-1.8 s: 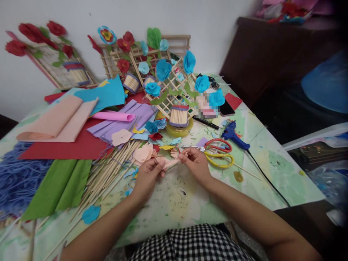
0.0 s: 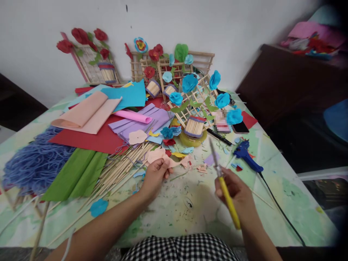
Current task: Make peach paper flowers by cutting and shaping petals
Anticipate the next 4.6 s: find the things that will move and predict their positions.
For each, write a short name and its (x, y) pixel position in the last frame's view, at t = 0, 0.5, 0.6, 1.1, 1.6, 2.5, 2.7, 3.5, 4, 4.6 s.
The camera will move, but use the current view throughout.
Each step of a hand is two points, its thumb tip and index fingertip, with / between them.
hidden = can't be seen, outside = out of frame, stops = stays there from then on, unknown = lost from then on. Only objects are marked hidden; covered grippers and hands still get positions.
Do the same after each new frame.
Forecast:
scissors with red and yellow handles: (222, 180) (189, 196) (186, 195) (184, 192) (184, 192) (184, 195) (184, 196) (184, 196) (184, 197) (186, 194)
peach crepe paper strip: (174, 163) (169, 161) (169, 163) (171, 165) (170, 164) (167, 167) (168, 167) (168, 171) stops
left hand: (170, 160)/(169, 169) (162, 159)/(162, 165) (165, 161)/(164, 168) (166, 163)/(167, 170) (167, 163)/(166, 170) (169, 167)/(170, 174) (170, 168)/(171, 174) (168, 165)/(167, 165) (170, 166)/(169, 168) (171, 166)/(170, 168)
right hand: (212, 187)/(214, 168) (184, 205)/(186, 178) (182, 204)/(184, 177) (181, 199)/(181, 174) (180, 198)/(180, 175) (179, 201)/(179, 182) (178, 201)/(178, 181) (179, 202)/(180, 180) (179, 202)/(180, 181) (180, 199)/(182, 181)

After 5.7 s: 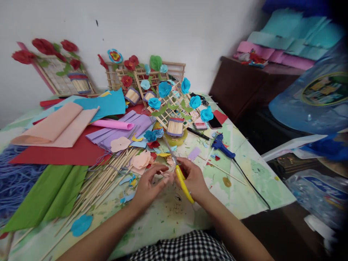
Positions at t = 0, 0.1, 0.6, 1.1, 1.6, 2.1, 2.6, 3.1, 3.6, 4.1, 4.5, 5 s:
scissors with red and yellow handles: (178, 169) (174, 172) (179, 164) (180, 165) (185, 162) (181, 167) (179, 166) (182, 166) (173, 175) stops
peach crepe paper strip: (169, 176) (168, 178) (169, 176) (169, 173) (167, 176) (167, 178) (167, 174) (170, 180) (160, 170) (158, 171) (158, 170) (156, 168)
left hand: (168, 180)/(168, 171) (169, 180)/(170, 175) (171, 178)/(172, 173) (168, 175)/(165, 172) (165, 172)/(167, 173) (169, 177)/(170, 179) (165, 172)/(162, 170) (172, 183)/(170, 176) (158, 166)/(155, 164) (154, 163)/(151, 162) stops
right hand: (172, 177)/(172, 160) (170, 180)/(169, 162) (173, 171)/(173, 157) (171, 175)/(174, 161) (177, 171)/(178, 159) (172, 176)/(173, 162) (169, 176)/(174, 161) (173, 174)/(175, 161) (168, 181)/(170, 163) (168, 182)/(168, 163) (168, 182)/(168, 164) (168, 182)/(167, 167)

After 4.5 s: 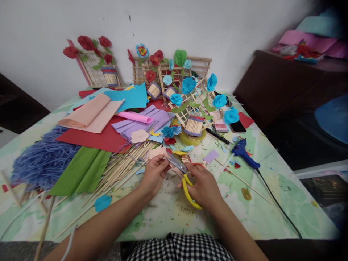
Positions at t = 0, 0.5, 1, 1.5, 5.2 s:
scissors with red and yellow handles: (186, 175) (186, 176) (188, 174) (197, 172) (223, 179)
peach crepe paper strip: (174, 167) (172, 166) (170, 163) (183, 188) (186, 176)
left hand: (170, 160)/(168, 159) (170, 159)/(169, 160) (170, 159)/(169, 159) (188, 184)/(185, 186) (187, 174)/(183, 170)

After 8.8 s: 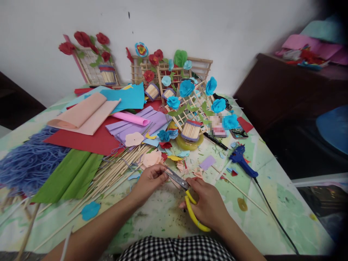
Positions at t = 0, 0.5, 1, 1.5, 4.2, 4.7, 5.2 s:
scissors with red and yellow handles: (188, 191) (189, 192) (188, 191) (212, 190) (214, 199) stops
peach crepe paper strip: (173, 181) (173, 181) (174, 181) (182, 182) (182, 182) (182, 182) hidden
black smartphone: (239, 133) (239, 133) (239, 133) (239, 133) (241, 125) (234, 141) (191, 155)
left hand: (170, 174)/(168, 174) (171, 175)/(168, 176) (171, 174)/(168, 176) (172, 172)/(167, 171) (170, 170)/(168, 169) (190, 166)/(192, 156) (181, 150)/(191, 148)
right hand: (183, 201)/(184, 182) (183, 201)/(184, 183) (184, 200)/(184, 182) (211, 199)/(204, 184) (238, 133)/(243, 135) (230, 162)/(241, 147) (196, 176)/(199, 158)

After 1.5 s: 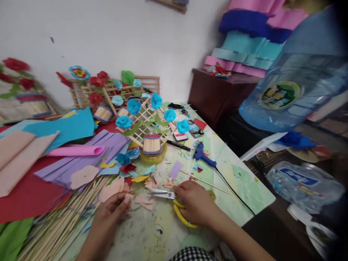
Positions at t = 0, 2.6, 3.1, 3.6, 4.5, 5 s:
scissors with red and yellow handles: (176, 197) (174, 208) stops
black smartphone: (195, 131) (195, 125) (185, 145) (151, 172) (153, 174) (155, 176)
left hand: (133, 197)/(131, 197) (133, 195)/(133, 194) (147, 184)/(152, 171) (139, 169)/(152, 162) (143, 171)/(155, 166) (144, 172)/(159, 168)
right hand: (181, 205)/(173, 192) (194, 133)/(199, 134) (186, 163)/(192, 147) (159, 190)/(160, 170) (162, 182)/(165, 166) (154, 215)/(153, 184)

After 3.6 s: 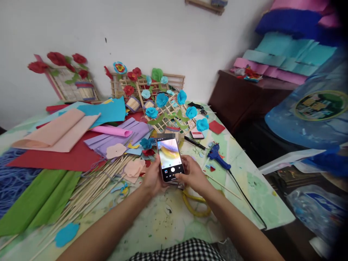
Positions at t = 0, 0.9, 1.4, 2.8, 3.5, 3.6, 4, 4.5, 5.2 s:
black smartphone: (170, 157) (171, 160) (172, 162) (173, 163) (171, 162) (171, 162) (177, 167) stops
left hand: (161, 154)/(171, 151) (162, 156)/(172, 155) (163, 158)/(175, 157) (166, 159)/(176, 157) (163, 157)/(175, 157) (163, 157)/(176, 157) (169, 162)/(178, 160) stops
right hand: (175, 174)/(178, 158) (178, 169)/(182, 156) (171, 192)/(172, 166) (172, 191)/(174, 167) (183, 205)/(178, 186) (182, 204)/(177, 186) (174, 181)/(174, 159) (170, 176)/(173, 153) (176, 179)/(177, 158)

